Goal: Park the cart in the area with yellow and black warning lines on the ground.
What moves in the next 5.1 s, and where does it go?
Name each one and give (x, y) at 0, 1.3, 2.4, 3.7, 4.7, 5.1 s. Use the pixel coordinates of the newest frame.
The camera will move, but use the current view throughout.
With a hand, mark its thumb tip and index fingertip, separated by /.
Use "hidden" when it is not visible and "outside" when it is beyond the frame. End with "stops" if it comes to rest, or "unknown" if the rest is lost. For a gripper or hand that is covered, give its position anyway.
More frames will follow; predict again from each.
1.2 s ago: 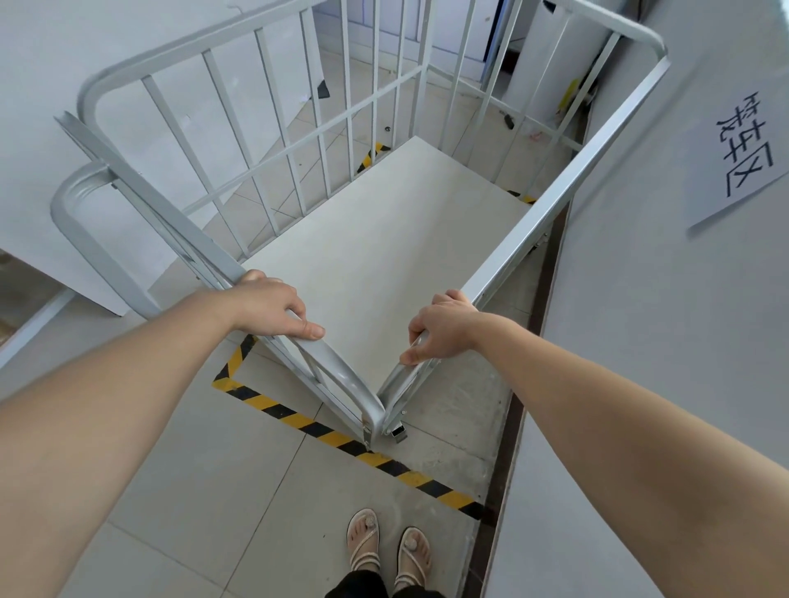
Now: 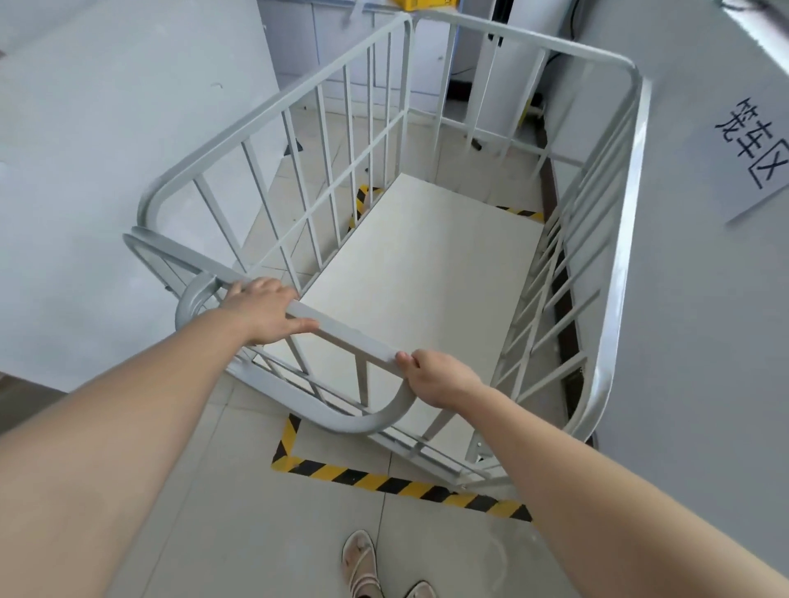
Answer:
white metal cage cart: (413, 265) (393, 259) (387, 255) (359, 250) (441, 253) (492, 264)
left hand: (318, 322)/(294, 295) (322, 322)/(293, 296) (320, 321)/(298, 293) (271, 361)/(222, 369) (385, 386)/(328, 398) (465, 410)/(397, 423)
right hand: (401, 351)/(414, 379) (406, 351)/(418, 378) (407, 349)/(419, 377) (283, 373)/(307, 409) (400, 397)/(419, 420) (481, 417)/(492, 435)

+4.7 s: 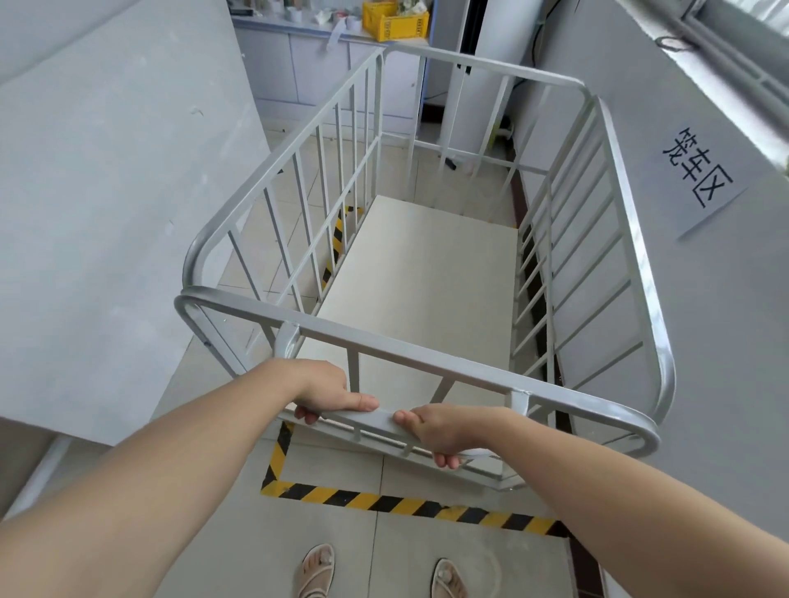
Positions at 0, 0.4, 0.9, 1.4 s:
white metal cage cart: (425, 277) (472, 286) (504, 288) (513, 289)
left hand: (378, 404)/(323, 419) (454, 423)/(390, 439) (507, 439)/(444, 448) (506, 437)/(449, 458)
right hand: (392, 414)/(411, 435) (468, 429)/(479, 445) (522, 440)/(522, 447) (515, 438)/(521, 445)

